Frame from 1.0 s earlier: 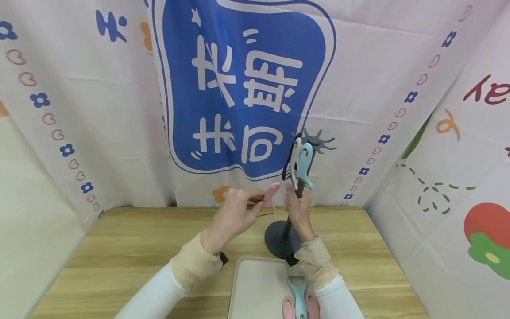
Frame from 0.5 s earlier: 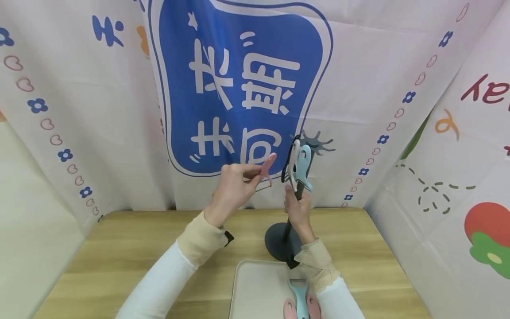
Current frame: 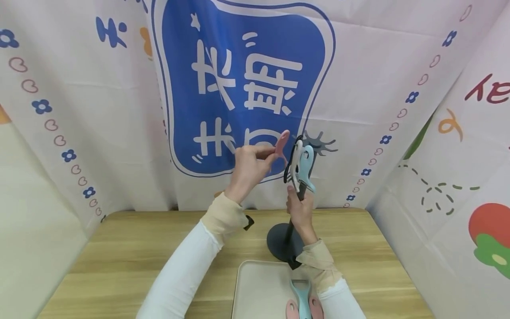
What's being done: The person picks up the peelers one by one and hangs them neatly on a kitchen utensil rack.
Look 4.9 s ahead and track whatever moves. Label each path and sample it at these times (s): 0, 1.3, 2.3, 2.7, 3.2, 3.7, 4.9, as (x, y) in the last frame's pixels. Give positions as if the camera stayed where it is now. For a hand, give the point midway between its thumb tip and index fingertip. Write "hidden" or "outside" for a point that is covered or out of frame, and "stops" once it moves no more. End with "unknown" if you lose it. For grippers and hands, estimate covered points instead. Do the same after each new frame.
pink peeler: (280, 145) (299, 135) (306, 137) stops
left hand: (271, 153) (285, 147) (286, 154) (281, 156) (274, 177) (288, 198) (296, 209)
right hand: (284, 195) (284, 195) (285, 196) (284, 194) (281, 196) (305, 214) (320, 296)

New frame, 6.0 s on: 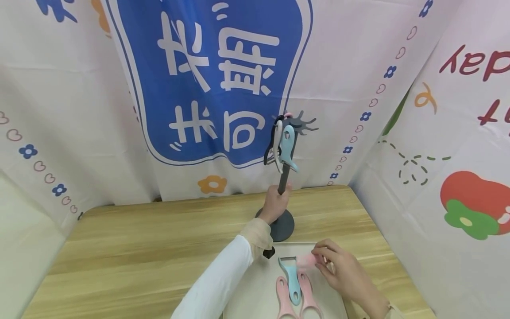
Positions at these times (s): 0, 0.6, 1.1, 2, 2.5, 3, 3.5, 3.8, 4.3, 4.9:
pink peeler: (309, 261) (308, 216) (315, 181) (304, 148) (302, 147) stops
right hand: (306, 259) (301, 220) (307, 184) (297, 151) (295, 149) (290, 154) (291, 160) (297, 177) (295, 231) (293, 280)

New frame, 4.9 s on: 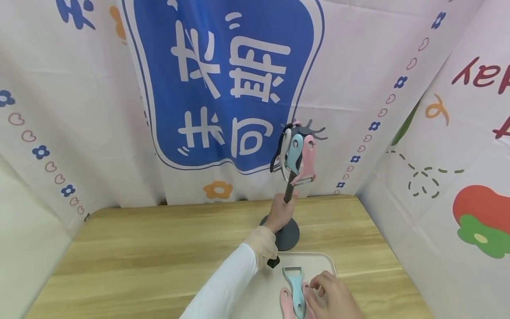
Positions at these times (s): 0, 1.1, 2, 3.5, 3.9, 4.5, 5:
pink peeler: (309, 301) (310, 300) (317, 276) (332, 188) (331, 170) (330, 153) (323, 153)
right hand: (298, 291) (301, 301) (306, 275) (324, 188) (324, 172) (324, 157) (318, 155)

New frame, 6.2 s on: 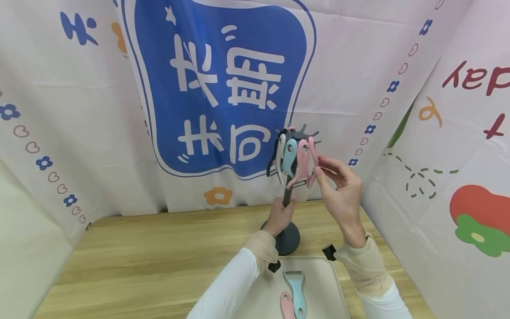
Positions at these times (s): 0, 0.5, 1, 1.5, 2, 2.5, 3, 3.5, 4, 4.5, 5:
light blue peeler: (297, 292) (297, 292) (297, 292) (297, 292) (297, 295) (298, 295) (299, 293) (300, 281) (303, 263) (319, 232) (331, 195)
right hand: (310, 165) (315, 184) (299, 223) (288, 262) (289, 285) (288, 288) (289, 286) (293, 278) (296, 264) (312, 233) (325, 197)

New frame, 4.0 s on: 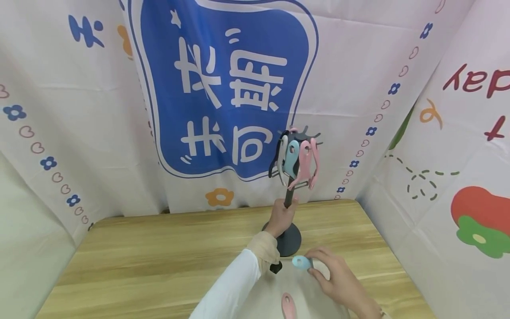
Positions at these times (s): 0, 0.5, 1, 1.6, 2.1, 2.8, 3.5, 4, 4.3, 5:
light blue peeler: (304, 263) (321, 232) (333, 196) (333, 157) (326, 147) (320, 148) (318, 149) (313, 135) stops
right hand: (298, 264) (314, 233) (327, 198) (328, 160) (322, 149) (318, 151) (312, 153) (315, 156) (316, 171) (297, 238)

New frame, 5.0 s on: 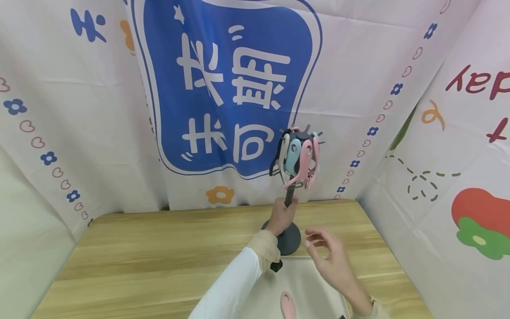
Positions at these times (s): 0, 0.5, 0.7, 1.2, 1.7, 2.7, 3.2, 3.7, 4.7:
pink peeler: (288, 307) (288, 307) (287, 305) (287, 305) (287, 302) (304, 261) (317, 239) (332, 200) (325, 148)
right hand: (297, 237) (279, 282) (277, 296) (279, 310) (281, 304) (292, 256) (303, 235) (321, 202) (317, 151)

